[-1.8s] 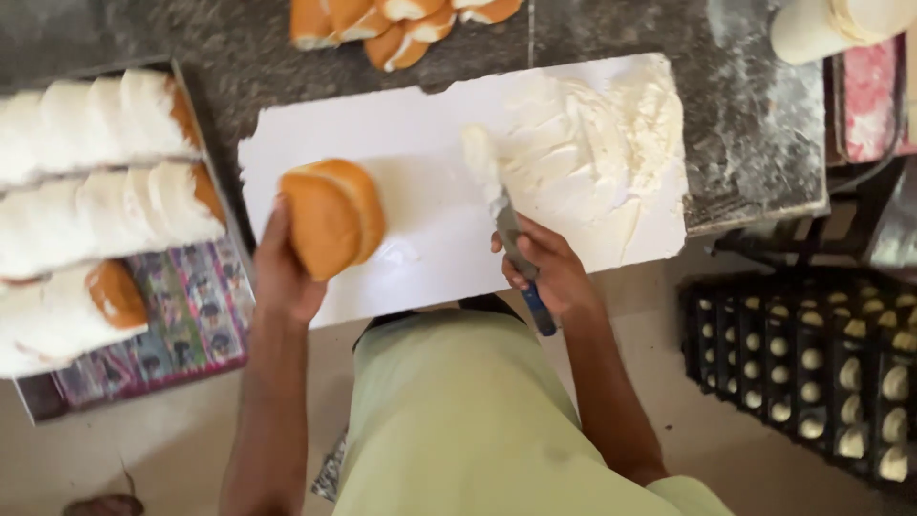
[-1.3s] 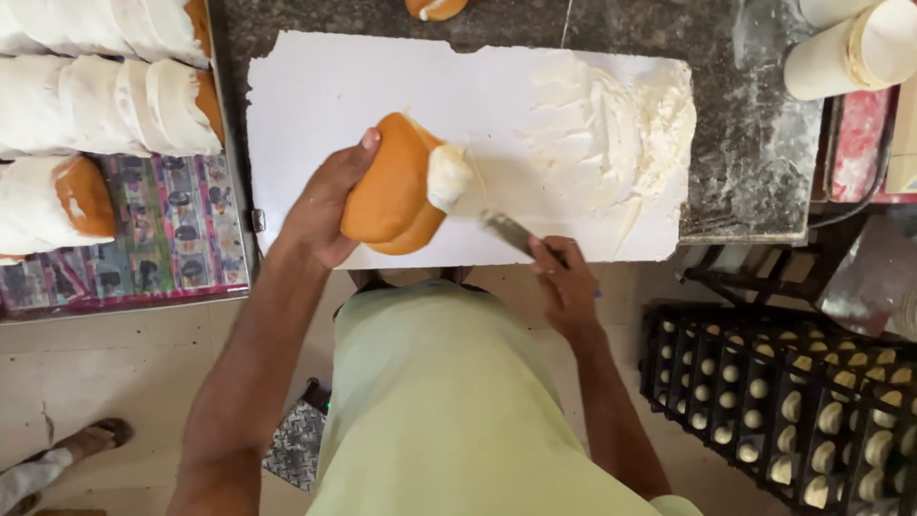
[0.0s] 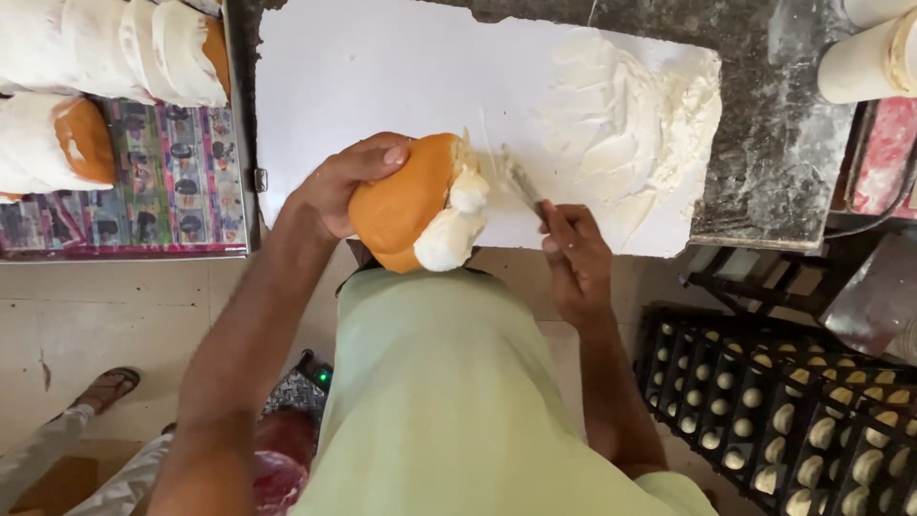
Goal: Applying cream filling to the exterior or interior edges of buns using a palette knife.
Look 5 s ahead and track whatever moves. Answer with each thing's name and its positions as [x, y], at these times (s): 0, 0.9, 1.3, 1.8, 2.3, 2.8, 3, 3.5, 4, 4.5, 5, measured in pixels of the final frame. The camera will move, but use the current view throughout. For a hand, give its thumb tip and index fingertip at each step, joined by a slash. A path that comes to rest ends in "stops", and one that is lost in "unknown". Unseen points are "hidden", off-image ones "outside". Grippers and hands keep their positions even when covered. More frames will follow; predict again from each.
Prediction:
blue-handled palette knife: [527, 193] [529, 209] [514, 163] [522, 193] [498, 230] [509, 213] [490, 176] [477, 207] [531, 192] [486, 178] [536, 182]
pair of golden buns: [413, 202] [409, 183] [405, 203] [415, 176] [420, 126] [419, 138] [400, 124] [382, 115] [373, 127] [371, 144] [402, 136]
left hand: [397, 153]/[444, 172] [377, 113]/[429, 122] [381, 152]/[443, 166] [410, 139]/[455, 147] [362, 84]/[421, 81] [351, 102]/[403, 87] [347, 92]/[409, 79] [320, 108]/[366, 72] [284, 86]/[352, 72] [341, 112]/[380, 91] [319, 107]/[377, 79]
right hand: [547, 236]/[542, 203] [534, 260]/[538, 218] [530, 213]/[527, 211] [536, 230]/[527, 195] [540, 252]/[514, 227] [530, 252]/[521, 247] [522, 212]/[510, 186] [494, 239]/[494, 217] [538, 232]/[524, 213] [526, 212]/[501, 185] [538, 220]/[530, 225]

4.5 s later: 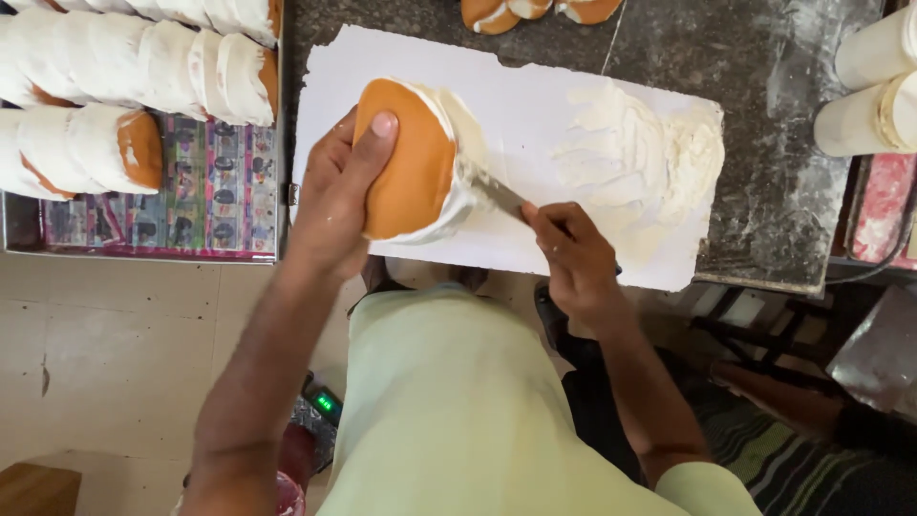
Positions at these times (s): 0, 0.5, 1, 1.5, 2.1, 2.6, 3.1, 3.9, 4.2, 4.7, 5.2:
blue-handled palette knife: [509, 201] [551, 209] [532, 172] [497, 191] [490, 203] [484, 141] [469, 196] [488, 205] [530, 204] [518, 175] [478, 177]
pair of golden buns: [415, 161] [439, 157] [434, 176] [409, 114] [389, 123] [427, 151] [432, 129] [401, 169] [417, 170] [423, 176] [393, 136]
left hand: [398, 130]/[426, 116] [371, 125]/[421, 106] [386, 134]/[434, 117] [370, 151]/[402, 106] [424, 180]/[393, 138] [456, 188]/[384, 132] [427, 161]/[409, 101] [346, 137]/[392, 111] [363, 136]/[407, 116] [368, 142]/[417, 128] [377, 178]/[386, 135]
right hand: [543, 235]/[524, 208] [550, 245]/[543, 249] [538, 233]/[537, 206] [484, 246]/[493, 198] [493, 238]/[487, 173] [495, 217]/[499, 158] [497, 230]/[476, 197] [490, 241]/[494, 200] [519, 237]/[514, 207] [529, 221]/[534, 183] [474, 252]/[481, 202]

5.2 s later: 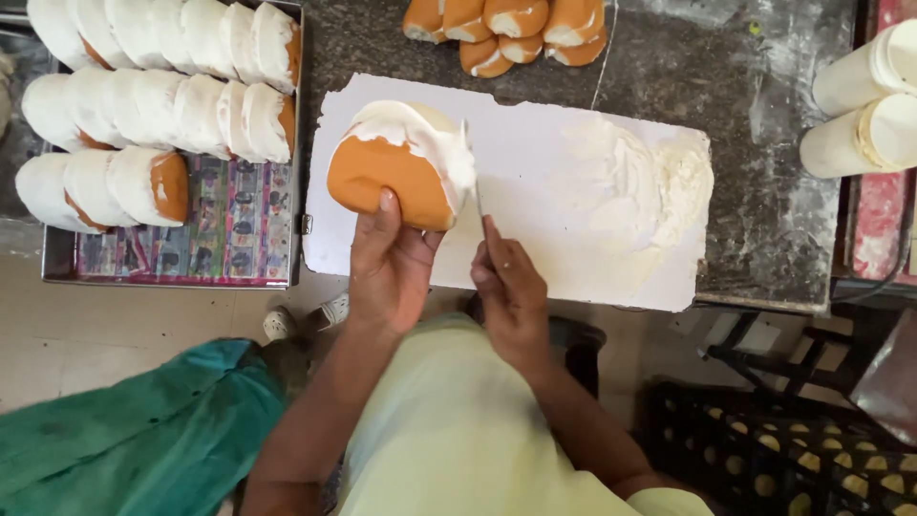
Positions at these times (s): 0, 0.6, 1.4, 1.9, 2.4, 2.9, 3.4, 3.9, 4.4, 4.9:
blue-handled palette knife: [479, 201] [491, 240] [472, 202] [459, 283] [522, 234] [526, 238] [523, 237] [517, 235] [596, 261] [671, 275]
pair of golden buns: [400, 165] [392, 178] [436, 188] [384, 163] [318, 199] [206, 189] [189, 189] [196, 200] stops
left hand: [386, 202]/[395, 165] [436, 219]/[399, 183] [461, 215]/[405, 167] [412, 196]/[346, 147] [296, 212]/[297, 188] [216, 212]/[190, 213] [216, 208]/[181, 222] [207, 222]/[168, 244] [427, 147]/[416, 121] [479, 27]/[473, 37]
right hand: [477, 270]/[482, 223] [491, 274]/[484, 217] [495, 254]/[488, 214] [497, 300]/[460, 287] [522, 263]/[520, 222] [524, 261]/[523, 224] [523, 263]/[521, 228] [520, 262]/[517, 227] [578, 278]/[574, 254] [658, 310]/[676, 287]

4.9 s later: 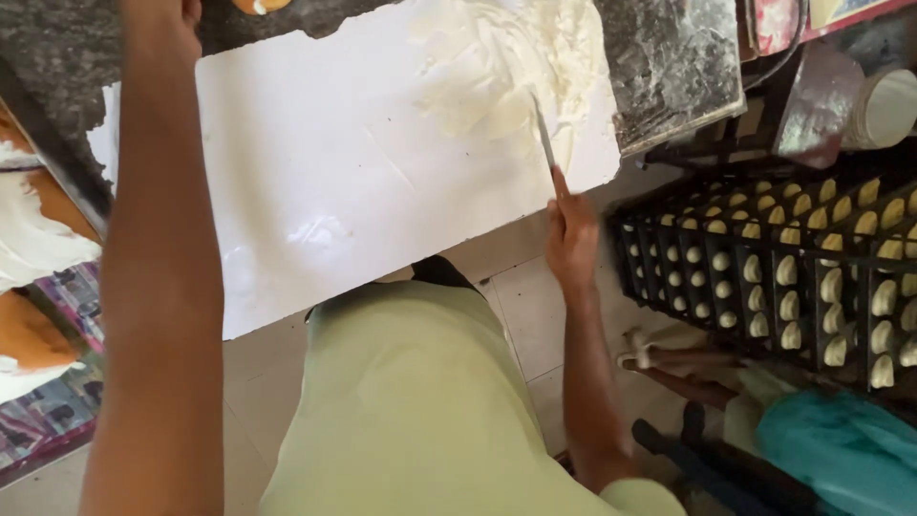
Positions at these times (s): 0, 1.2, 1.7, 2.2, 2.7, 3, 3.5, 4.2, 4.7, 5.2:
blue-handled palette knife: [550, 158] [522, 170] [501, 201] [508, 202] [386, 195] [367, 226] [374, 172] [355, 227] [356, 177] [380, 265]
pair of golden buns: hidden [184, 254] [214, 241] [231, 248] [308, 254] [283, 259] [266, 256] [259, 299] [252, 300] [187, 247]
left hand: outside [146, 288]/[155, 237] [174, 276]/[188, 227] [189, 284]/[208, 228] [246, 238]/[296, 202] [220, 241]/[277, 208] [197, 241]/[263, 210] [188, 282]/[265, 237] [185, 285]/[258, 236] [92, 264]/[161, 202]
right hand: [554, 200]/[560, 169] [547, 199]/[552, 200] [529, 239]/[520, 213] [528, 236]/[523, 238] [407, 245]/[386, 199] [393, 257]/[373, 227] [423, 212]/[416, 224] [394, 262]/[369, 241] [409, 220]/[374, 199] [432, 264]/[375, 266]

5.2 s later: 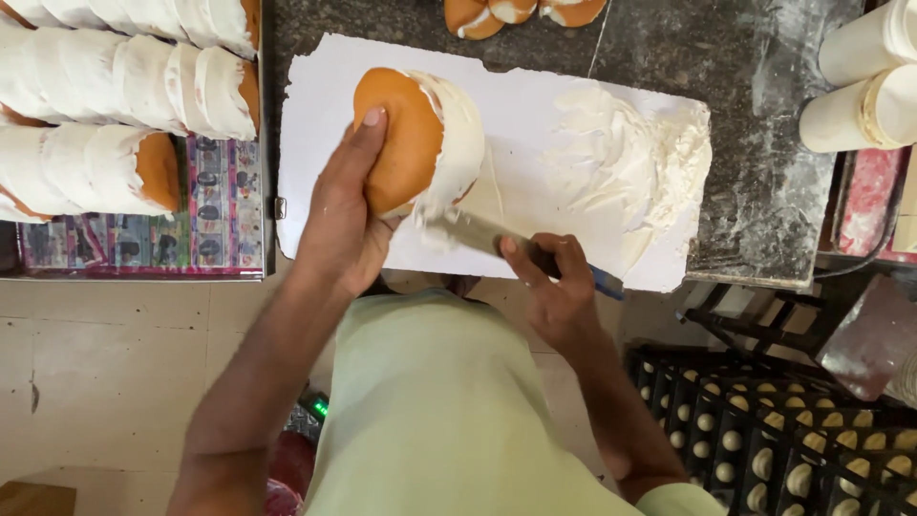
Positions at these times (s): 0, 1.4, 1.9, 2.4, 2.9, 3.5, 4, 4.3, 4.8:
blue-handled palette knife: [504, 244] [496, 192] [497, 265] [495, 261] [493, 200] [497, 207] [490, 147] [465, 173] [472, 247]
pair of golden buns: [415, 142] [401, 191] [414, 157] [414, 181] [401, 146] [375, 117] [423, 155] [431, 149] [403, 131]
left hand: [370, 112]/[412, 105] [392, 179]/[420, 153] [351, 132]/[403, 115] [360, 142]/[411, 125] [342, 154]/[393, 123] [378, 175]/[373, 131] [463, 198]/[375, 146] [454, 184]/[392, 133] [418, 172]/[371, 114]
right hand: [539, 267]/[508, 239] [534, 232]/[519, 210] [524, 278]/[493, 259] [517, 272]/[502, 259] [517, 253]/[505, 222] [499, 258]/[507, 209] [487, 229]/[502, 166] [489, 227]/[483, 187] [520, 273]/[486, 243]

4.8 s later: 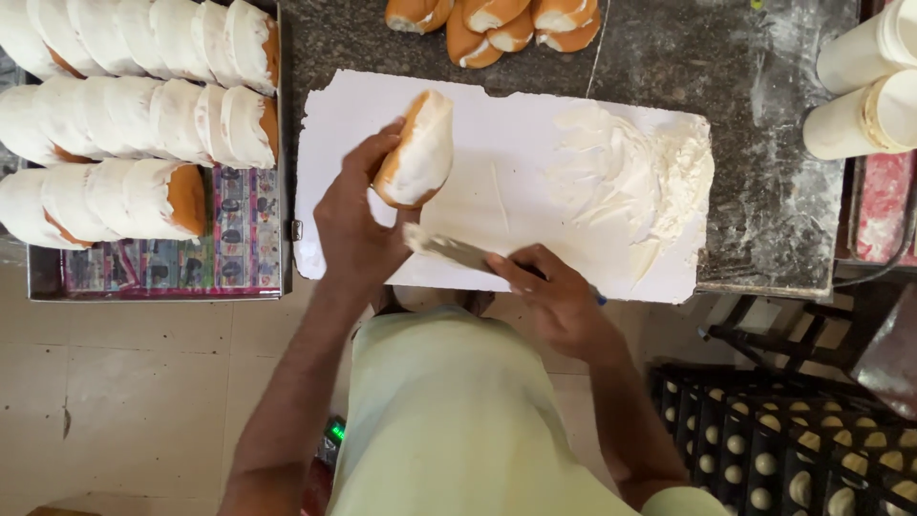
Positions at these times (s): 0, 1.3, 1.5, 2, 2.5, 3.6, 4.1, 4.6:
blue-handled palette knife: [480, 259] [518, 234] [512, 235] [391, 235] [505, 245] [506, 244] [602, 295] [650, 258]
pair of golden buns: [415, 149] [196, 208] [191, 207] [209, 208] stops
left hand: [429, 188]/[386, 133] [223, 224]/[197, 235] [224, 225]/[194, 246] [200, 251]/[299, 163] [267, 220]/[270, 206] [272, 223]/[250, 201] [433, 11]/outside unknown
right hand: [526, 285]/[493, 255] [527, 266]/[519, 231] [522, 265]/[513, 232] [417, 258]/[402, 218] [501, 260]/[499, 223] [504, 255]/[502, 222] [580, 314]/[584, 288] [634, 299]/[653, 275]

